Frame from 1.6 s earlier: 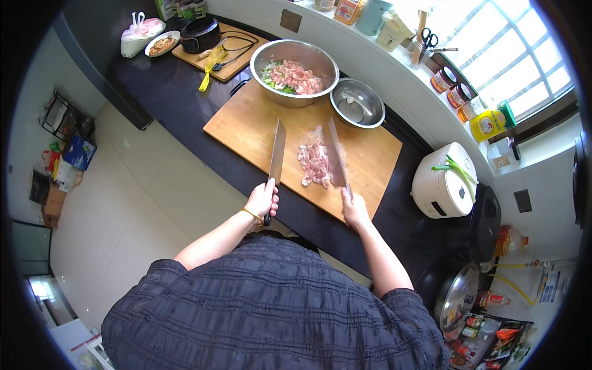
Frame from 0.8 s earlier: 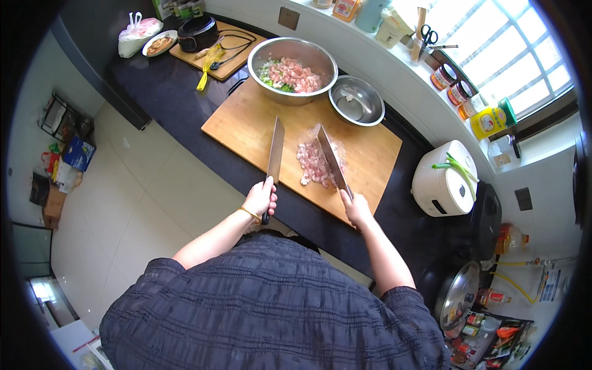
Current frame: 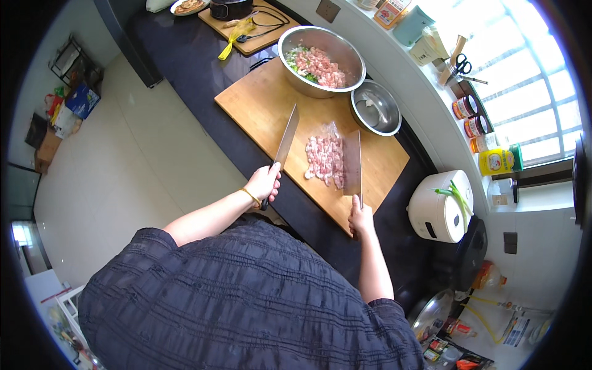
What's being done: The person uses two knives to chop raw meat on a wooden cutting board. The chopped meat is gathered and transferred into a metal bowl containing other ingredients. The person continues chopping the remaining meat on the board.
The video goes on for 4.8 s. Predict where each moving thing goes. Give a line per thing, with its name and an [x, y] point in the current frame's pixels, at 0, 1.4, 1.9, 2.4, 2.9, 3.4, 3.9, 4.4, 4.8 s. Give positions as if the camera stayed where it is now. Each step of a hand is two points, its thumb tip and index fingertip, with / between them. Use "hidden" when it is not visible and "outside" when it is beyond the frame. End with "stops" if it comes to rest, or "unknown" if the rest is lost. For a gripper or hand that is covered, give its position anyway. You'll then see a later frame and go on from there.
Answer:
broad steel cleaver: [352, 166] [363, 161] [355, 165] [317, 187] [352, 166] [357, 153] [349, 153] [349, 155] [338, 155]
pile of chopped raw meat: [327, 160] [327, 160] [327, 160] [327, 160] [337, 154] [340, 159] stops
right hand: [356, 193]/[356, 210] [362, 195]/[363, 211] [357, 198]/[356, 213] [334, 220]/[347, 223] [362, 193]/[357, 211] [360, 183]/[360, 201] [355, 179]/[358, 199] [350, 181]/[352, 201] [339, 186]/[340, 201]

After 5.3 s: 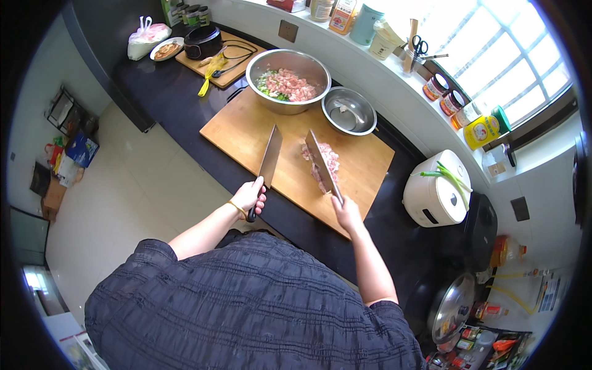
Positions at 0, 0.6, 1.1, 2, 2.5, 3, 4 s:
broad steel cleaver: [320, 165] [339, 164] [341, 156] [329, 154] [354, 172] [339, 168] [340, 162]
right hand: [332, 198]/[338, 203] [351, 191]/[356, 199] [352, 191]/[358, 202] [337, 196]/[345, 203] [361, 204]/[367, 212] [351, 208]/[357, 216] [355, 195]/[361, 208]

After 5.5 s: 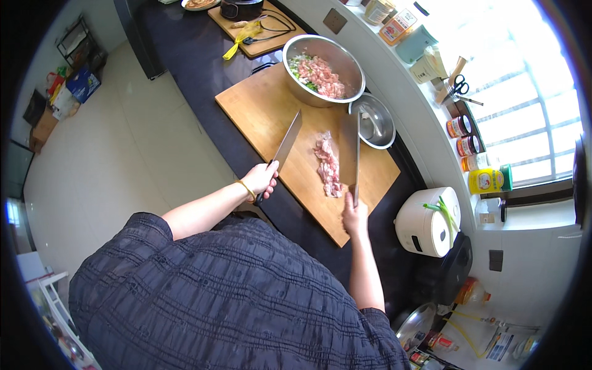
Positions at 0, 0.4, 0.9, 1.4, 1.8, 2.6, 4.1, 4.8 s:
pointed chef's knife with black handle: [285, 148] [284, 147] [303, 133] [301, 153] [288, 144] [287, 146] [287, 155] [285, 155]
broad steel cleaver: [350, 153] [330, 161] [354, 207] [334, 168] [322, 153] [341, 167] [337, 148] [322, 157]
left hand: [278, 162]/[274, 175] [277, 162]/[274, 176] [293, 144]/[281, 152] [285, 162]/[273, 171] [273, 154]/[263, 164] [274, 157]/[264, 167] [275, 170]/[271, 184] [278, 169]/[273, 184]
right hand: [345, 194]/[346, 208] [336, 194]/[340, 211] [344, 238]/[332, 245] [312, 196]/[310, 205] [308, 197]/[314, 202] [331, 201]/[336, 209] [335, 190]/[339, 197] [330, 193]/[335, 199]

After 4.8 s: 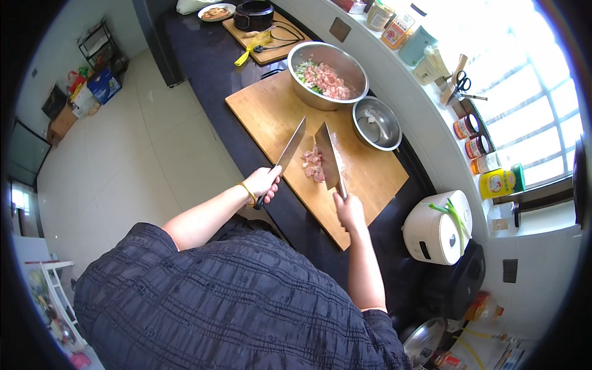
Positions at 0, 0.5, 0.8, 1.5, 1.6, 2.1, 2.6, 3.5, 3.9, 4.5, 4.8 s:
pointed chef's knife with black handle: [289, 153] [283, 144] [283, 142] [289, 141] [290, 142] [289, 142] [295, 138] [288, 145] stops
broad steel cleaver: [327, 158] [321, 169] [332, 169] [353, 165] [345, 177] [354, 169] [349, 199] [313, 168] [334, 167] [336, 158] [335, 157]
left hand: [281, 166]/[276, 181] [273, 156]/[267, 170] [273, 154]/[265, 168] [276, 153]/[268, 164] [277, 153]/[268, 164] [276, 153]/[267, 164] [280, 148]/[270, 159] [271, 154]/[262, 166] unknown
right hand: [334, 194]/[340, 201] [328, 208]/[335, 215] [330, 210]/[336, 218] [342, 207]/[345, 216] [340, 210]/[343, 218] [342, 210]/[343, 222] [334, 232]/[324, 240] [299, 209]/[312, 216] [323, 208]/[325, 216] [328, 187]/[324, 199] [326, 186]/[322, 201]

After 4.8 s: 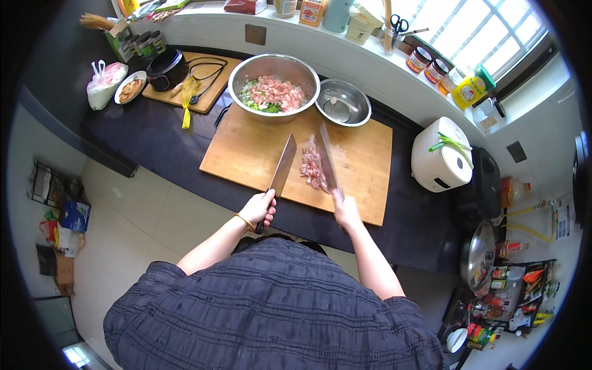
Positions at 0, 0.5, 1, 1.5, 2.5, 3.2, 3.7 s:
pointed chef's knife with black handle: [281, 173] [279, 174] [272, 174] [262, 172] stops
broad steel cleaver: [327, 158] [322, 153] [316, 160] [317, 198] [318, 152] [327, 160] [316, 160]
left hand: [273, 190]/[273, 204] [273, 191]/[273, 205] [268, 190]/[269, 204] [256, 189]/[258, 204] stops
right hand: [336, 188]/[339, 200] [334, 187]/[337, 201] [331, 190]/[333, 201] [349, 226]/[357, 230] [331, 192]/[334, 202] [334, 196]/[339, 207] [330, 189]/[336, 202]

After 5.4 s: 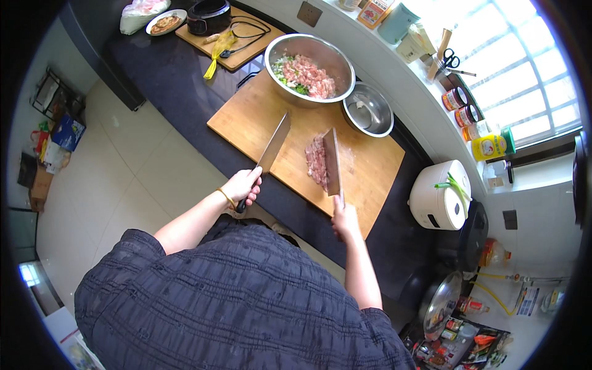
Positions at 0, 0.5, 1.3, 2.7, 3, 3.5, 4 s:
broad steel cleaver: [332, 165] [348, 148] [347, 161] [340, 165] [339, 164] [335, 162] [333, 147]
right hand: [337, 195]/[337, 210] [352, 189]/[348, 205] [355, 192]/[352, 210] [348, 195]/[347, 213] [347, 194]/[345, 213] [336, 195]/[335, 211] [333, 189]/[332, 205]

